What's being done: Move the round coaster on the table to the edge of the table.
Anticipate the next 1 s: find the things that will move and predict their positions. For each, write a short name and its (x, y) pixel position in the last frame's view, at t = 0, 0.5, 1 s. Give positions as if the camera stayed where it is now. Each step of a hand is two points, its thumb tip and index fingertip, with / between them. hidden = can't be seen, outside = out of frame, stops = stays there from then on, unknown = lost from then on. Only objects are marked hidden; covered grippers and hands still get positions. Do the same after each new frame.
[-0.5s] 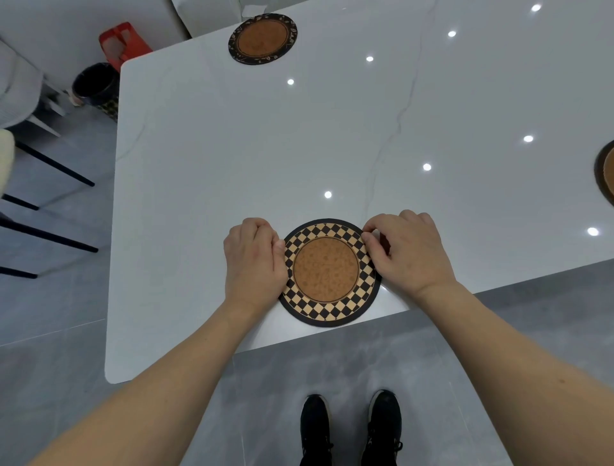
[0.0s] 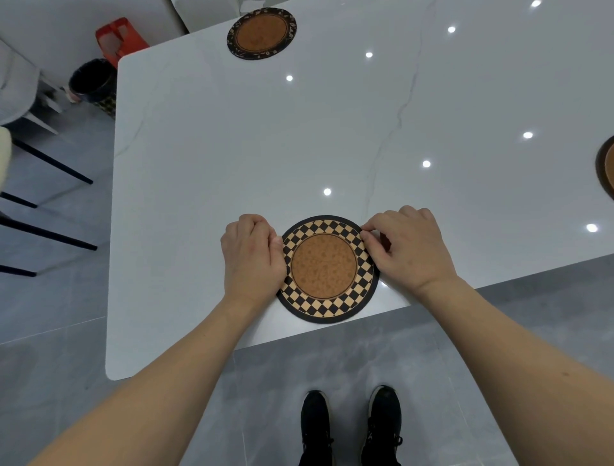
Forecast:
left hand: (272, 238)/(272, 244) (272, 240)/(272, 245) (286, 231)/(273, 205)
right hand: (365, 231)/(366, 235) (365, 232)/(369, 238) (364, 221)/(374, 189)

